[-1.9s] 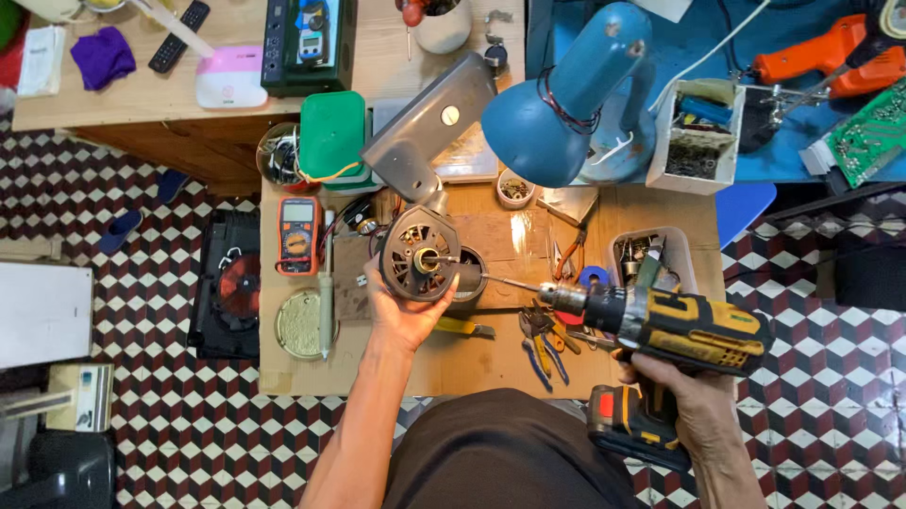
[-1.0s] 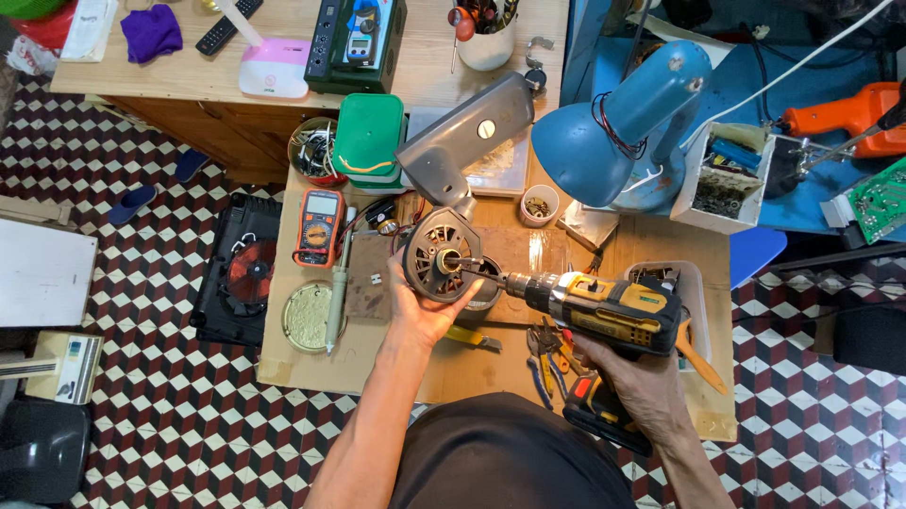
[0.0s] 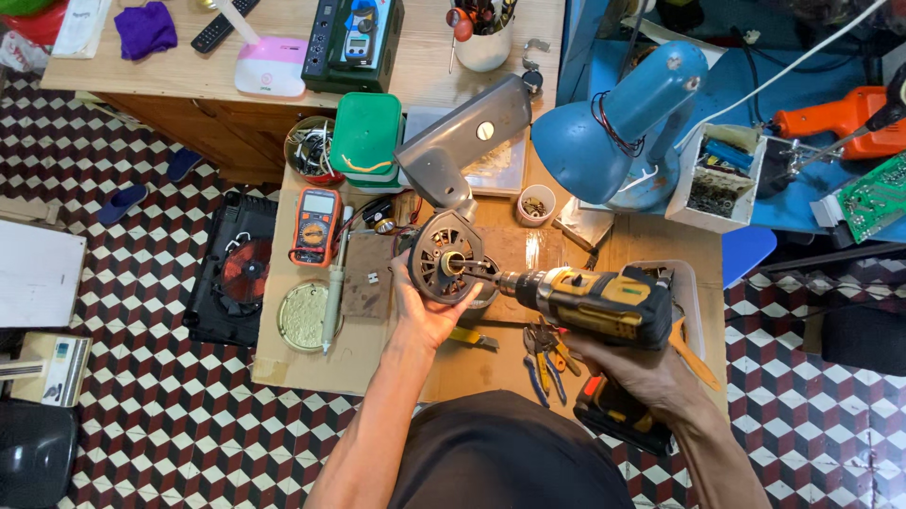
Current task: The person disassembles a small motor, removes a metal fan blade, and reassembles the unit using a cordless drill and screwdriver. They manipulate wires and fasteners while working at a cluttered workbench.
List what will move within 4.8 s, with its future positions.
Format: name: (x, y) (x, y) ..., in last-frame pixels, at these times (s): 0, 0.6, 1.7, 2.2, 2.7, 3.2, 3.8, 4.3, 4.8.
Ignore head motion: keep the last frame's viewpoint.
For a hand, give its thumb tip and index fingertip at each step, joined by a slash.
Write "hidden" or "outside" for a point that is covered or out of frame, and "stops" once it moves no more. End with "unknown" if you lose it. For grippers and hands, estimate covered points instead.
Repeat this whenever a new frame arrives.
yellow and black cordless drill: (612, 314) (614, 316) (620, 321) (620, 321) (625, 328) (750, 381) (680, 319) (670, 324) (670, 324)
left hand: (411, 248)/(446, 242) (407, 250)/(450, 246) (413, 246)/(455, 242) (411, 248)/(456, 243) (407, 249)/(455, 241) (410, 248)/(447, 236) (398, 262)/(443, 254) (408, 262)/(450, 258) (404, 260)/(450, 261)
right hand: (575, 343)/(575, 322) (573, 343)/(572, 339) (585, 346)/(590, 356) (583, 347)/(589, 355) (590, 350)/(592, 355) (722, 375)/(719, 359) (665, 313)/(655, 313) (491, 261)/(485, 260) (487, 261)/(482, 264)

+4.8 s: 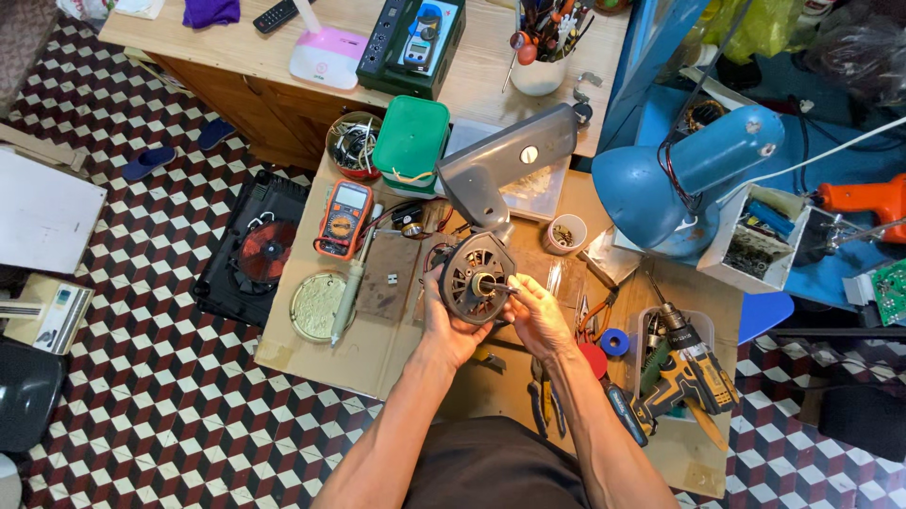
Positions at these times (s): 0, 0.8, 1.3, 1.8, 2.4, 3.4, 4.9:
left hand: (436, 266)/(479, 274) (436, 265)/(484, 273) (433, 262)/(478, 270) (436, 263)/(481, 269) (440, 262)/(490, 274) (450, 262)/(493, 264) (454, 263)/(496, 266)
right hand: (515, 281)/(509, 283) (518, 284)/(510, 281) (518, 284)/(514, 278) (521, 290)/(516, 288) (521, 298)/(513, 302) (527, 292)/(521, 293) (532, 282)/(520, 277)

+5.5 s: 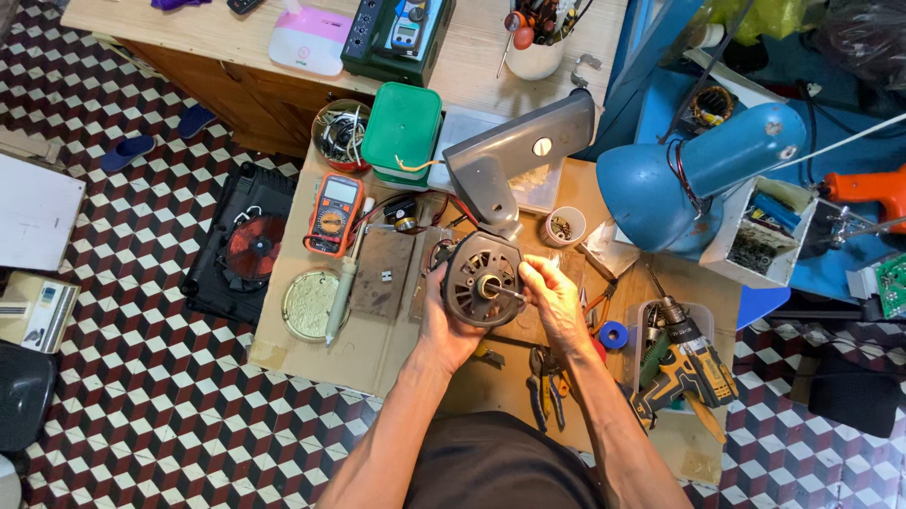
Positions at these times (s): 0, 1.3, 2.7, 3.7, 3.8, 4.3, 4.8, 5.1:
fan motor with gray stand: (494, 205) (497, 204) (501, 204) (501, 219) stops
round dark vented motor cover: (484, 281) (484, 283) (490, 284) (532, 310) (565, 317) (568, 320) (569, 314) (572, 313)
left hand: (443, 259)/(482, 256) (442, 262)/(496, 272) (452, 266)/(492, 268) (448, 272)/(482, 275) (446, 272)/(476, 282) (447, 284)/(475, 292) (452, 288)/(480, 300) (450, 296)/(480, 305)
right hand: (525, 267)/(514, 261) (527, 293)/(516, 294) (528, 284)/(518, 274) (580, 312)/(568, 301) (605, 321)/(599, 314) (606, 332)/(597, 334) stops

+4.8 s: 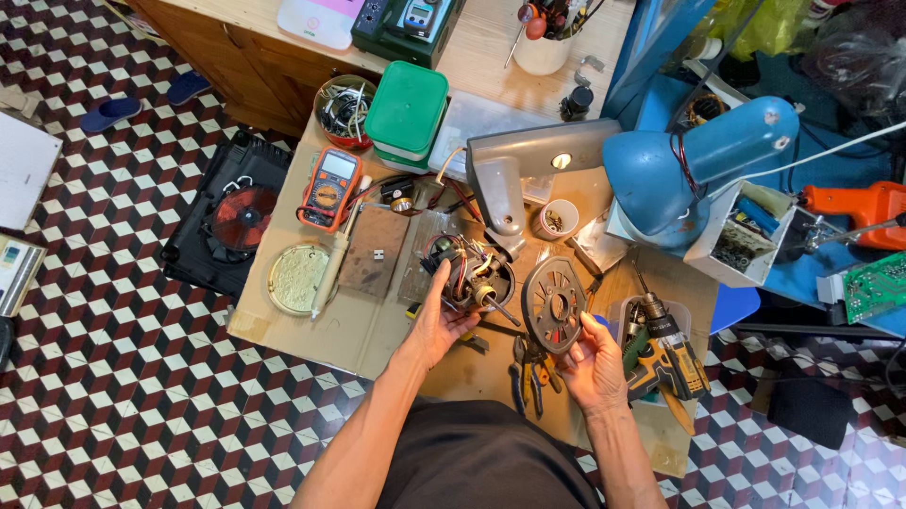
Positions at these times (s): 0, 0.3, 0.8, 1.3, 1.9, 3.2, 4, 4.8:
fan motor with gray stand: (501, 209) (496, 210) (502, 201) (502, 201) (502, 201) (502, 201) (519, 197) (511, 196)
round dark vented motor cover: (553, 304) (557, 303) (545, 292) (474, 295) (325, 273) (303, 259) stops
left hand: (442, 267)/(467, 283) (439, 273)/(467, 288) (450, 304)/(468, 312) (377, 350)/(389, 349) (284, 268)/(294, 275) (384, 250)/(401, 255) (486, 273)/(462, 244) (454, 265)/(468, 279)
right hand: (588, 315)/(579, 320) (592, 316)/(581, 319) (590, 309)/(585, 305) (527, 301)/(519, 293) (353, 275)/(358, 276) (417, 317)/(419, 307) (551, 300)/(551, 297) (538, 321)/(533, 298)

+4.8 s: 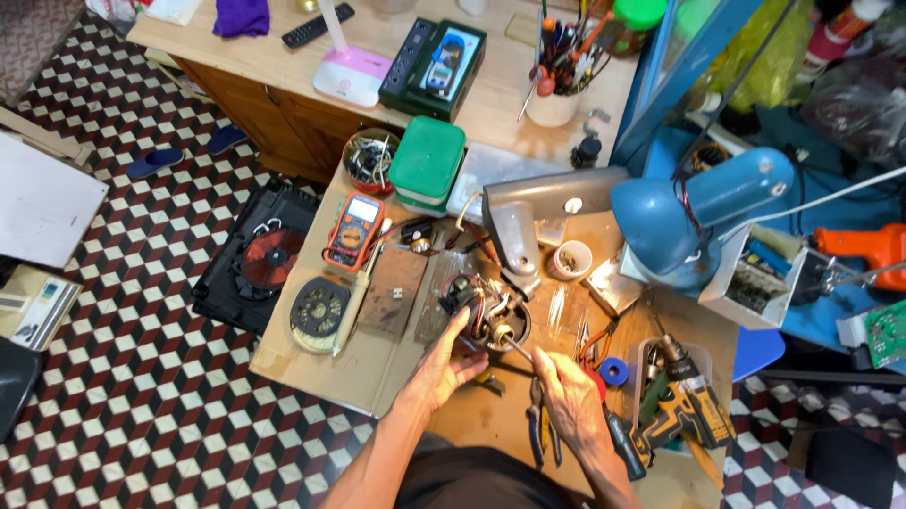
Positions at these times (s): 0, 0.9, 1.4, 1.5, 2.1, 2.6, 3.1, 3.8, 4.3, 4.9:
fan motor with gray stand: (515, 252) (519, 252) (522, 255) (524, 256) (523, 250) (520, 259) (519, 264) (523, 268) (534, 266) (531, 264)
left hand: (461, 317)/(474, 329) (466, 313)/(481, 324) (471, 321)/(485, 328) (474, 323)/(486, 328) (470, 316)/(483, 321) (470, 323)/(481, 329) (473, 329)/(481, 332) (475, 335)/(483, 336) (474, 333)/(474, 342) (452, 319)/(459, 331)
right hand: (541, 372)/(536, 349) (552, 349)/(546, 339) (667, 377)/(618, 345) (672, 381)/(621, 348) (658, 382)/(611, 352) (561, 350)/(549, 348) (549, 346)/(534, 345) (568, 370)/(555, 370) (568, 372)/(553, 372) (584, 380)/(569, 384)

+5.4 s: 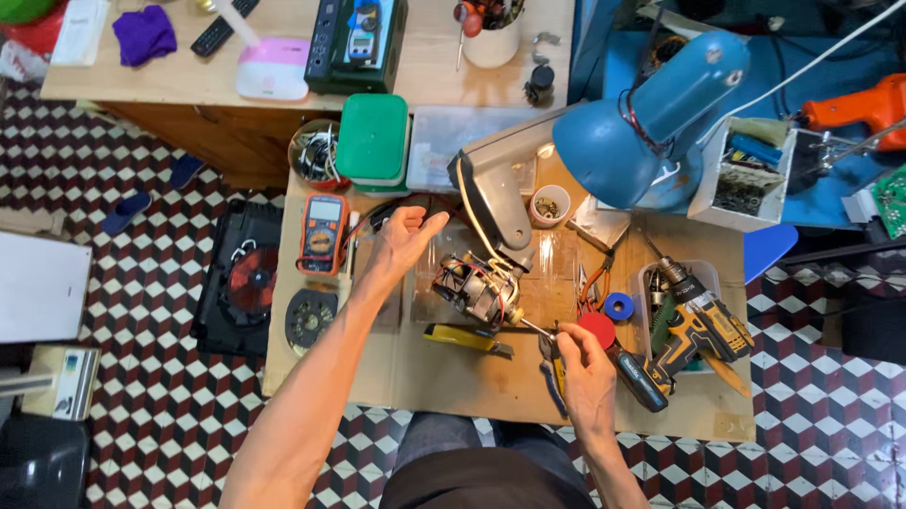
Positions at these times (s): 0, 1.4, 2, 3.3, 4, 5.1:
fan motor with gray stand: (507, 226) (434, 228) (369, 362) (426, 361) (447, 362) (530, 387)
left hand: (444, 216)/(421, 206) (410, 202)/(381, 149) (299, 384)/(306, 374) (388, 449)/(405, 457) (451, 391)/(431, 355) (520, 377)/(518, 390)
right hand: (565, 338)/(562, 326) (494, 316)/(491, 314) (487, 377)/(501, 356) (465, 287)/(501, 308) (480, 281)/(507, 293) (574, 422)/(571, 425)

